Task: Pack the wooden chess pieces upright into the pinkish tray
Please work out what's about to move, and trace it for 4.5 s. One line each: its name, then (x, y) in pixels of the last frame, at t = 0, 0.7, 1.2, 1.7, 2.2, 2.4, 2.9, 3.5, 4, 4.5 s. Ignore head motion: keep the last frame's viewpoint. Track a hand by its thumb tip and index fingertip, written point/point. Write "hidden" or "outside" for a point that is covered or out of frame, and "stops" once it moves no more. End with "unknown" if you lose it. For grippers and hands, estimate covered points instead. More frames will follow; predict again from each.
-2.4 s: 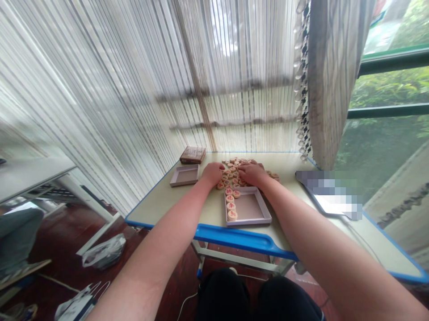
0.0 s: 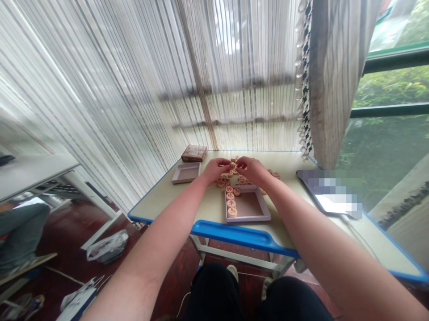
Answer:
left hand: (234, 167)/(233, 164) (233, 164)/(232, 159) (225, 163)/(226, 161) (225, 168)/(225, 167) (226, 169)/(225, 169) (226, 169)/(226, 169) (224, 169)/(227, 167) (233, 169)/(234, 172) (230, 173)/(232, 171) (232, 167)/(227, 154)
right hand: (237, 168)/(236, 166) (236, 169)/(237, 165) (241, 175)/(240, 171) (240, 193)/(239, 185) (238, 195)/(238, 188) (239, 195)/(237, 188) (241, 182)/(240, 177) (247, 174)/(247, 169) (242, 174)/(246, 171) (238, 172)/(236, 164)

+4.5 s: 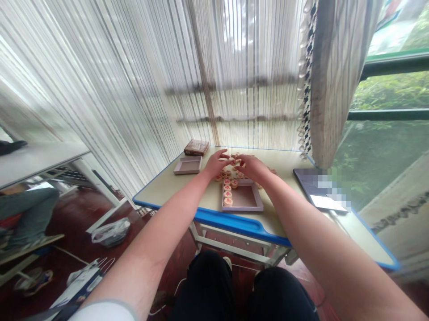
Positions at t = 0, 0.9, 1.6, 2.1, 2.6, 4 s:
round wooden chess piece: (237, 162) (245, 189) (246, 190) (239, 191) (236, 191) (235, 191)
left hand: (231, 162)/(228, 149) (223, 162)/(228, 155) (222, 161)/(227, 156) (222, 163)/(226, 156) (223, 162)/(226, 156) (223, 166)/(227, 166)
right hand: (237, 166)/(235, 159) (247, 193)/(248, 188) (252, 195)/(247, 190) (245, 195)/(244, 190) (241, 192)/(240, 188) (262, 180)/(259, 177)

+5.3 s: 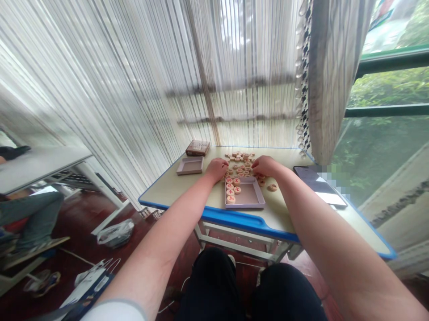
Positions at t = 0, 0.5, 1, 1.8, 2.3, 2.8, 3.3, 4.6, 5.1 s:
right hand: (255, 172)/(253, 170) (249, 170)/(245, 169) (250, 193)/(244, 185) (253, 192)/(251, 188) (251, 190)/(249, 187) (240, 194)/(240, 187) (237, 192)/(241, 185) (239, 195)/(235, 180) (240, 195)/(238, 182)

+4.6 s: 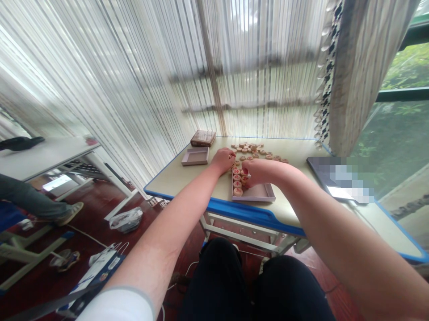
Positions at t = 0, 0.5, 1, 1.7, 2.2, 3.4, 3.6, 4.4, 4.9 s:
round wooden chess piece: hidden hidden hidden hidden hidden (254, 161) (255, 155) (249, 189) (247, 189)
left hand: (233, 156)/(235, 157) (233, 157)/(235, 157) (234, 157)/(238, 157) (230, 158)/(236, 159) (227, 158)/(233, 156) (227, 159)/(237, 156) (226, 154)/(236, 149) (222, 163)/(226, 160) (223, 164)/(226, 162)
right hand: (247, 187)/(242, 172) (248, 187)/(246, 174) (257, 157)/(254, 153) (251, 160)/(249, 162) (252, 162)/(254, 162) (254, 165)/(252, 163) (256, 159)/(256, 157) (251, 192)/(253, 190) (250, 190)/(251, 188)

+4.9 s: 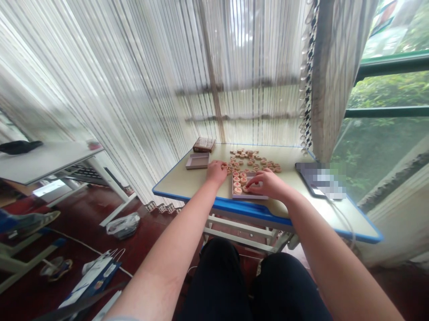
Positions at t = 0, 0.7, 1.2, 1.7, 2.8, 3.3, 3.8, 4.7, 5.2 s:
round wooden chess piece: hidden hidden hidden hidden (232, 164) (240, 166) (248, 172) (254, 187) (252, 190)
left hand: (224, 168)/(226, 166) (226, 167)/(229, 165) (236, 165)/(239, 167) (231, 167)/(234, 167) (232, 166)/(234, 163) (242, 168)/(240, 162) (245, 172)/(244, 162) (228, 165)/(228, 162) (228, 166)/(228, 163)
right hand: (248, 189)/(248, 188) (245, 187)/(245, 186) (252, 179)/(250, 180) (254, 178)/(252, 180) (256, 177)/(254, 179) (250, 176)/(248, 169) (249, 175)/(248, 171) (254, 183)/(255, 185) (255, 188)/(254, 189)

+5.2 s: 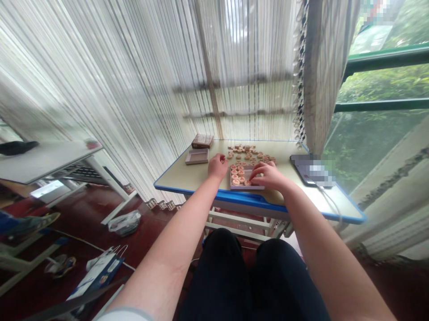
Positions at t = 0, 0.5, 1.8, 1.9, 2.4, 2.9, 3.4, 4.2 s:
right hand: (251, 180)/(250, 181) (252, 180)/(249, 180) (245, 179)/(243, 179) (243, 180)/(241, 179) (245, 175)/(243, 175) (265, 166)/(261, 163) (273, 169)/(273, 159) (280, 169)/(284, 157)

